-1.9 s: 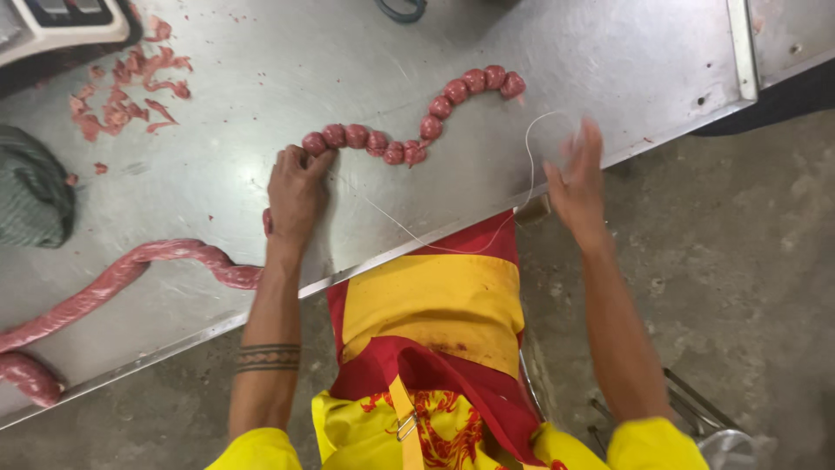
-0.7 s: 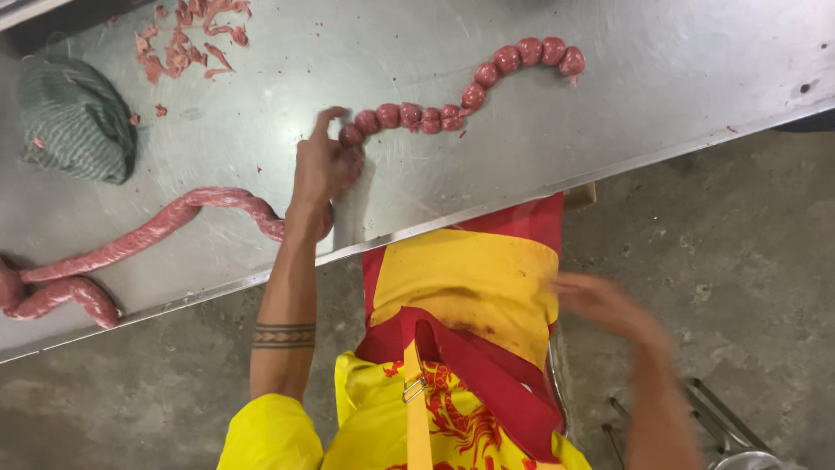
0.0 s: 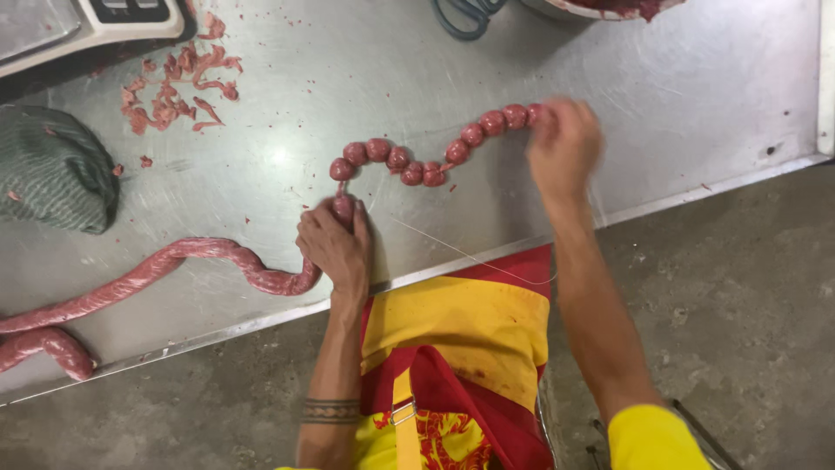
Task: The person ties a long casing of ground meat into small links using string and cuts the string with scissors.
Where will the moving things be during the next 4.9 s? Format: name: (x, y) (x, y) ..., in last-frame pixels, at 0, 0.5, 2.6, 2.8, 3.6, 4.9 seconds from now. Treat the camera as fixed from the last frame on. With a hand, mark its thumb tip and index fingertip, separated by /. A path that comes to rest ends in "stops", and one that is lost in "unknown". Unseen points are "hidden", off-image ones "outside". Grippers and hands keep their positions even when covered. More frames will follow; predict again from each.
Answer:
long meat-filled sausage casing: (141, 274) (146, 280) (19, 433) (19, 433) (196, 290) (319, 169)
long white string: (489, 265) (489, 265) (489, 265) (489, 265) (489, 265) (497, 235)
blue-handled scissors: (467, 14) (448, 35) (473, 7) stops
left hand: (358, 206)/(319, 193) (353, 230)/(333, 210) outside unknown
right hand: (547, 118)/(547, 112) (470, 26)/outside unknown

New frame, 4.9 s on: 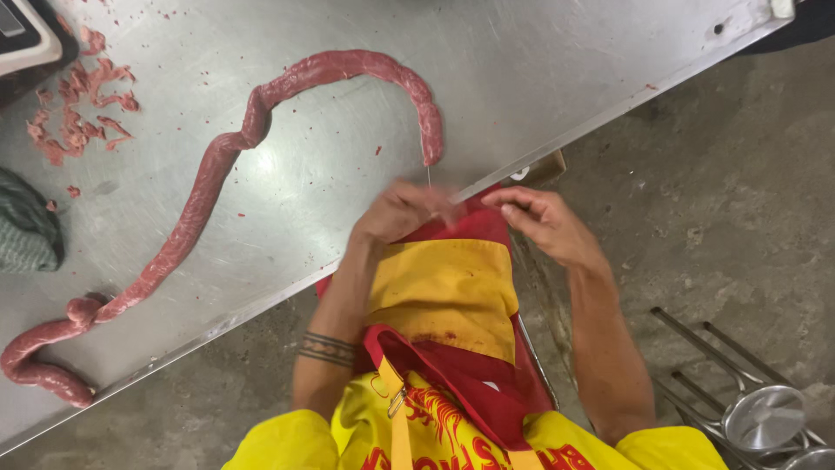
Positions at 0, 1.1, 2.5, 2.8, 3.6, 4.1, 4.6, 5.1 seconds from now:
long meat-filled sausage casing: (219, 159) (222, 154) (235, 190) (278, 278) (304, 232) (304, 232) (304, 232) (291, 230)
long white string: (429, 180) (474, 180) hidden hidden (542, 142) (531, 136) (562, 110) (553, 119)
left hand: (449, 231)/(461, 225) (381, 180)/(380, 168) (238, 159)/(229, 154) (209, 319)/(211, 281) unknown
right hand: (491, 219)/(477, 213) (527, 209)/(519, 208) (409, 161)/(436, 126) (479, 96)/(477, 77) (556, 144)/(561, 125) (548, 134)/(554, 118) (577, 109)/(583, 98) (491, 96)/(486, 66)

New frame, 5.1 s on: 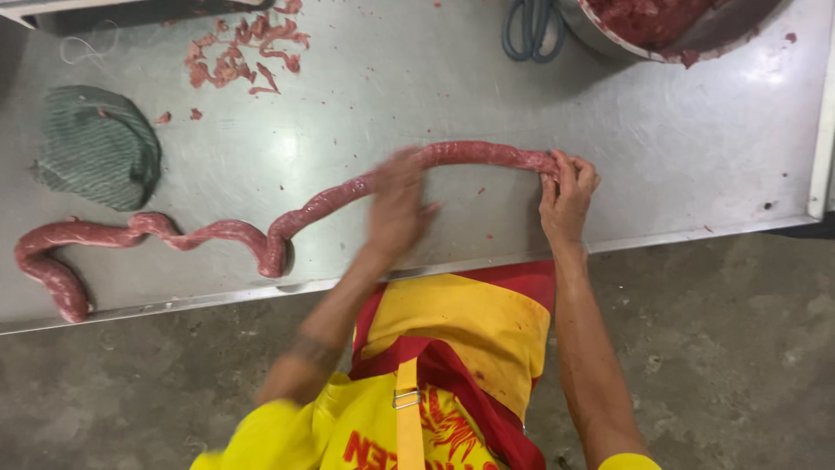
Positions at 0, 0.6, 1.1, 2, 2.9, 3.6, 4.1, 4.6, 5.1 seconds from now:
long meat-filled sausage casing: (298, 219) (301, 230) (298, 228) (302, 265) (281, 250) (292, 253) (295, 227) (289, 250) (300, 232)
long white string: (589, 214) (587, 219) (587, 219) (587, 219) (605, 217) (616, 230) (562, 290) (590, 240) (558, 291)
left hand: (436, 206)/(419, 155) (339, 223)/(319, 198) (336, 227)/(323, 206) (412, 213)/(408, 191) (539, 170)/(547, 147) (539, 169)/(550, 133) (525, 169)/(555, 168) (507, 174)/(529, 134) (512, 168)/(531, 159)
right hand: (547, 177)/(554, 153) (450, 187)/(447, 154) (486, 157)/(504, 116) (457, 169)/(470, 126) (632, 282)/(656, 259) (541, 197)/(568, 167) (627, 425)/(620, 410) (586, 192)/(615, 172) (623, 424)/(615, 408)

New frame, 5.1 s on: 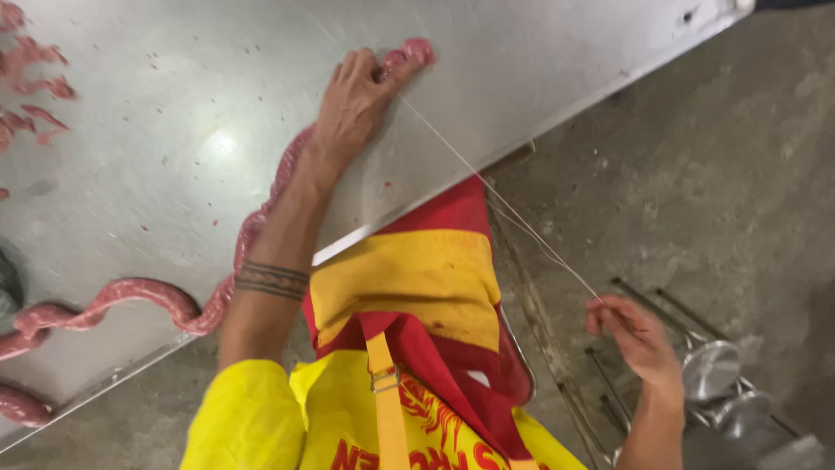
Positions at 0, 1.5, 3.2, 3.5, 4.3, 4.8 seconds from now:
long meat-filled sausage casing: (245, 242) (239, 297) (246, 296) (245, 280) (241, 280) (233, 293)
long white string: (502, 202) (445, 116) (432, 140) (487, 224) (496, 206) (503, 194)
left hand: (383, 100)/(395, 80) (362, 138)/(339, 86) (332, 158)/(302, 137) (368, 115)/(385, 95) (360, 105)/(338, 63) (365, 135)/(377, 122)
right hand: (602, 313)/(590, 299) (469, 105)/(481, 95) (436, 83)/(442, 19) (573, 280)/(560, 272) (383, 123)/(375, 100) (631, 283)/(630, 277)

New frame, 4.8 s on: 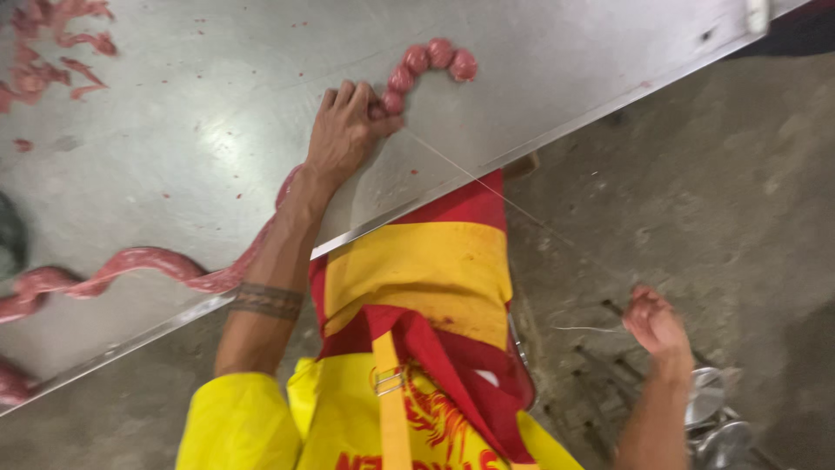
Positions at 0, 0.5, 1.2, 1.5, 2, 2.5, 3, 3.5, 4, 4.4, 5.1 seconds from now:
long meat-filled sausage casing: (241, 268) (249, 267) (247, 273) (249, 268) (229, 271) (245, 277) (243, 276) (252, 275) (235, 249) (248, 242) (236, 247)
long white string: (509, 202) (511, 167) (513, 113) (481, 80) (543, 162) (423, 184) (483, 200) (465, 185) (468, 185) (542, 157) (496, 221)
left hand: (388, 126)/(403, 114) (378, 131)/(356, 97) (382, 151)/(370, 125) (369, 145)/(369, 136) (366, 140)/(376, 162) (374, 170)/(372, 174) (369, 169)/(369, 157) (357, 159)/(339, 145) (374, 116)/(386, 87) (386, 121)/(402, 77) (409, 129)/(381, 72)
right hand: (627, 298)/(626, 293) (394, 190)/(391, 149) (611, 133)/(618, 114) (517, 117)/(545, 72) (753, 230)/(779, 205) (508, 274)/(490, 232) (577, 214)/(593, 192) (451, 48)/(428, 12) (512, 200)/(549, 158) (751, 244)/(767, 217) (583, 290)/(570, 276)

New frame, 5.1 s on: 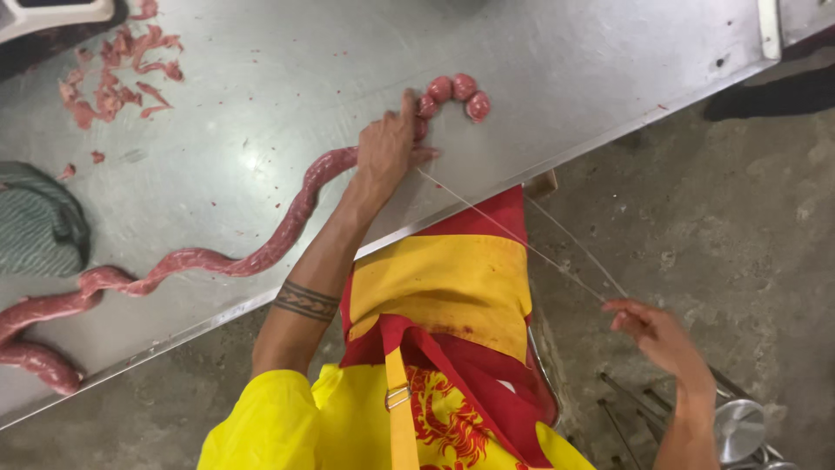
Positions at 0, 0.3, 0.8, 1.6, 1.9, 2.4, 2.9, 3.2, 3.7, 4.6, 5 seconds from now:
long meat-filled sausage casing: (267, 255) (271, 246) (268, 256) (276, 257) (276, 249) (260, 255) (248, 256) (244, 241) (277, 161) (281, 192) (288, 201)
long white string: (515, 236) (445, 183) (443, 179) (494, 164) (428, 185) (520, 240) (474, 138) stops
left hand: (432, 147)/(408, 94) (408, 107)/(382, 87) (407, 120)/(392, 86) (405, 137)/(386, 125) (409, 143)/(385, 119) (405, 127)/(387, 104) (214, 282)/(200, 278) (182, 306)/(161, 294) (245, 220)/(241, 220) (299, 223)/(256, 207) (296, 229)/(281, 216)
right hand: (605, 307)/(591, 292) (466, 195)/(480, 152) (460, 229)/(460, 200) (575, 131)/(591, 103) (445, 265)/(437, 223) (637, 311)/(625, 302) (526, 148)/(558, 117) (503, 85)/(501, 44) (564, 32)/(561, 11) (311, 201)/(305, 175) (281, 201)/(259, 159)

